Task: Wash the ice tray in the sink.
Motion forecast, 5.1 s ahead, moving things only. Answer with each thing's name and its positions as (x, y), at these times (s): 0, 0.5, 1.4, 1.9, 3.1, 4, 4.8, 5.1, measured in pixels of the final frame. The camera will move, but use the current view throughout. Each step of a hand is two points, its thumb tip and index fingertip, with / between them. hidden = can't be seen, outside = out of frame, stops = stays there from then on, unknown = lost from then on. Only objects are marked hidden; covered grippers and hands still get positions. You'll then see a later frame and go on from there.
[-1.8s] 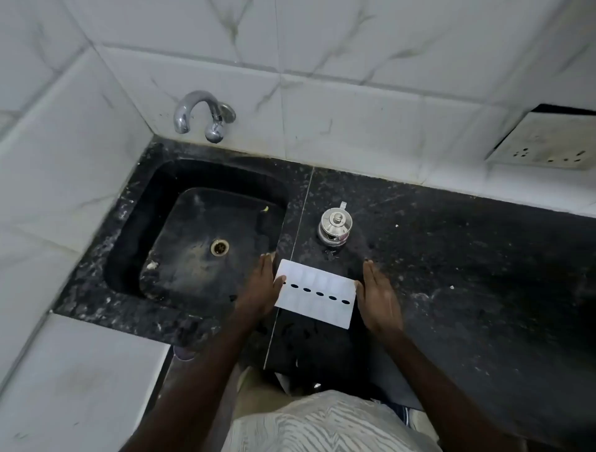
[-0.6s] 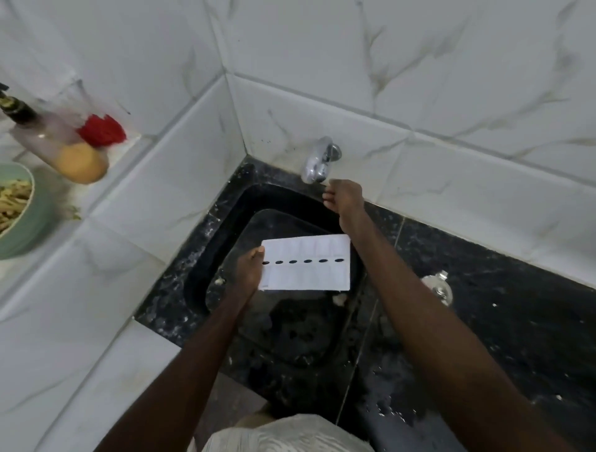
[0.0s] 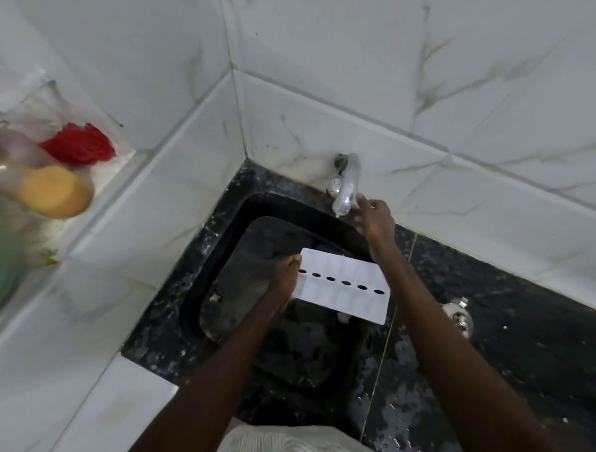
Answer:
white plastic ice tray: (342, 284) (345, 283) (347, 272) (344, 271) (325, 279) (323, 269) (313, 274) (308, 280)
left hand: (297, 260)/(301, 264) (302, 265)/(306, 268) (302, 249)/(311, 255) (297, 247)/(305, 252) (284, 264)/(290, 269) (276, 251)/(284, 259) (269, 254)/(274, 262) (266, 260)/(272, 269)
right hand: (358, 194)/(359, 210) (369, 246)/(373, 256) (308, 256)/(309, 251) (313, 258)/(309, 255) (320, 268)/(324, 261) (306, 267)/(310, 257) (309, 276)/(314, 270) (307, 280)/(310, 274)

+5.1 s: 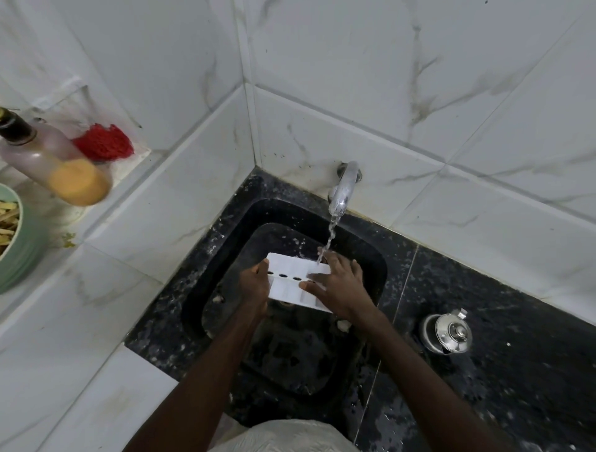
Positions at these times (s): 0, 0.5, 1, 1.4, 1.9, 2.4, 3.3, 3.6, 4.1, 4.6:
white plastic ice tray: (306, 281) (299, 279) (290, 278) (288, 273) (278, 264) (281, 270) (292, 276) (318, 287) (317, 279) (301, 267)
left hand: (267, 261)/(272, 270) (256, 259)/(262, 271) (254, 263)/(257, 269) (278, 265)/(278, 264) (265, 262)/(265, 257) (265, 265)/(267, 261) (276, 261)/(269, 255) (300, 264)/(300, 257) (293, 257)/(288, 246) (282, 254)/(275, 245)
right hand: (304, 280)/(308, 276) (319, 278)/(320, 277) (327, 273)/(322, 279) (325, 281)/(320, 285) (315, 274)/(319, 272) (325, 274)/(326, 260) (314, 288)/(315, 258) (312, 256)/(317, 233) (298, 258)/(302, 234) (293, 261)/(294, 237)

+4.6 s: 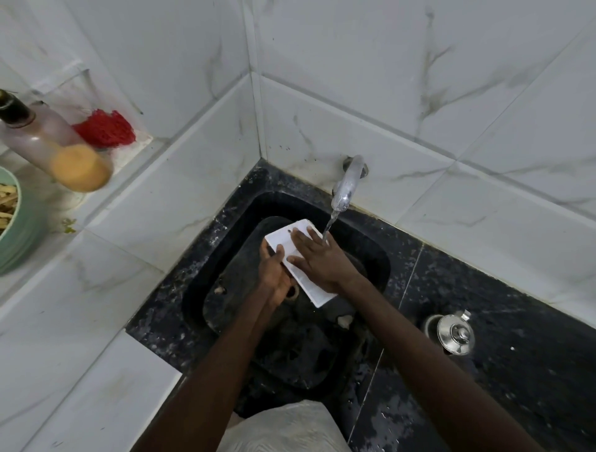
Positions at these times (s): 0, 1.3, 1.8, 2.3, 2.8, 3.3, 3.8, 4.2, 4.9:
white plastic ice tray: (302, 262) (265, 256) (283, 267) (295, 305) (302, 296) (307, 292) (312, 292) (305, 284) (309, 284)
left hand: (283, 248)/(277, 239) (252, 249)/(230, 250) (206, 249)/(236, 262) (291, 279)/(296, 281) (294, 276)/(297, 268) (297, 270)/(293, 262) (301, 271)/(298, 259) (291, 267)/(281, 257) (297, 267)/(290, 259)
right hand: (293, 256)/(296, 231) (306, 269)/(304, 261) (320, 278)/(315, 267) (304, 266)/(304, 259) (295, 264)/(294, 259) (309, 255)/(311, 251) (294, 264)/(291, 244) (306, 264)/(307, 241) (308, 261)/(309, 259)

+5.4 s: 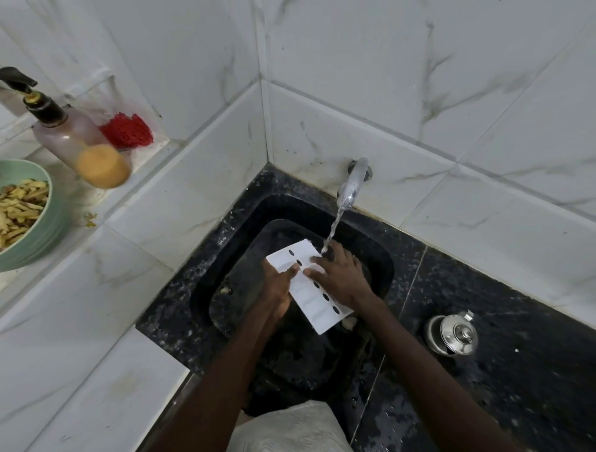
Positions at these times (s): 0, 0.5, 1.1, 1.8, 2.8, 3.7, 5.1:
white plastic ice tray: (311, 284) (290, 277) (307, 277) (309, 273) (301, 272) (295, 265) (279, 253)
left hand: (299, 268)/(290, 260) (276, 270)/(267, 265) (297, 271)/(283, 262) (298, 268)/(285, 256) (290, 268)/(274, 256) (283, 263)/(265, 255) (266, 253)/(242, 249)
right hand: (308, 268)/(310, 259) (320, 279)/(322, 275) (310, 272)/(310, 264) (315, 263)/(319, 257) (315, 279)/(317, 271) (332, 268)/(328, 266) (318, 265)/(316, 262)

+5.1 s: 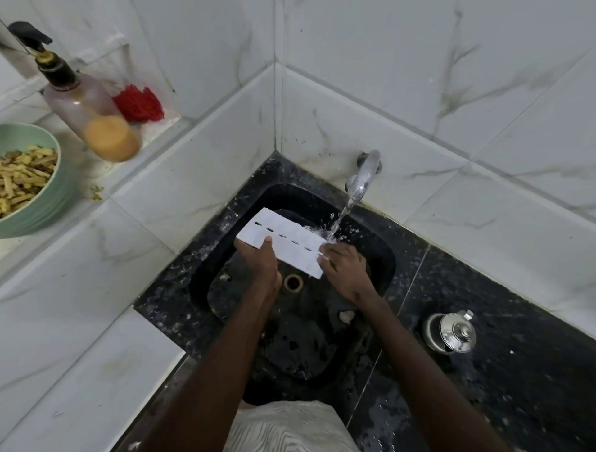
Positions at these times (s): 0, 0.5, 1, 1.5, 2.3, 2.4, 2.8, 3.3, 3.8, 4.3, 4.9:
white plastic ice tray: (283, 241) (289, 264) (292, 255) (315, 265) (307, 261) (316, 265) (291, 252) (332, 272) (322, 268) (317, 261) (299, 248)
left hand: (270, 241)/(246, 235) (263, 257)/(255, 259) (274, 249)/(251, 240) (298, 250)/(285, 237) (291, 248)/(284, 239) (298, 249)/(292, 236) (276, 242)/(263, 229) (316, 249)/(308, 239) (304, 245)/(300, 235) (300, 242)/(296, 233) (279, 240)/(271, 234)
right hand: (322, 256)/(319, 253) (334, 262)/(328, 257) (332, 267)/(327, 253) (321, 241)/(321, 221) (326, 262)/(328, 239) (324, 252)/(329, 229) (321, 285)/(326, 255) (325, 243)/(334, 220) (310, 263)/(315, 237) (308, 258)/(313, 231) (303, 274)/(307, 245)

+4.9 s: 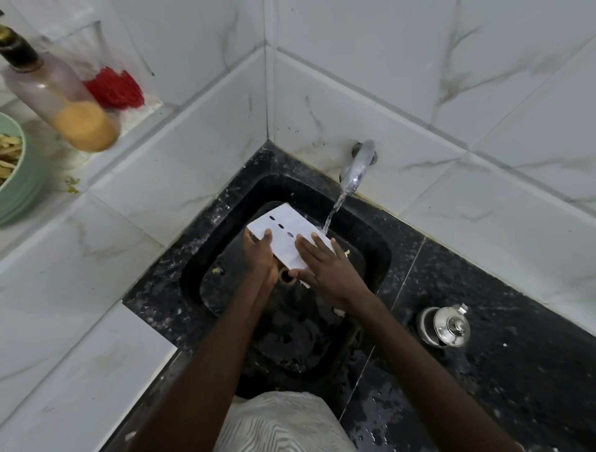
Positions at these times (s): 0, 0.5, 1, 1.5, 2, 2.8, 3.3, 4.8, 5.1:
white plastic ice tray: (292, 241) (283, 236) (293, 271) (308, 298) (308, 287) (303, 284) (289, 279) (301, 253) (290, 262)
left hand: (271, 234)/(262, 227) (266, 234)/(250, 228) (254, 242)/(268, 252) (295, 270)/(294, 284) (294, 263)/(298, 263) (290, 255)/(288, 255) (282, 260)/(276, 258) (267, 259)/(274, 255) (284, 247)/(281, 255)
right hand: (294, 269)/(299, 238) (320, 252)/(329, 241) (329, 269)/(326, 257) (311, 259)/(310, 251) (313, 256)/(315, 244) (306, 257)/(307, 249) (344, 218)/(357, 206) (327, 241)/(319, 242) (328, 260)/(318, 258)

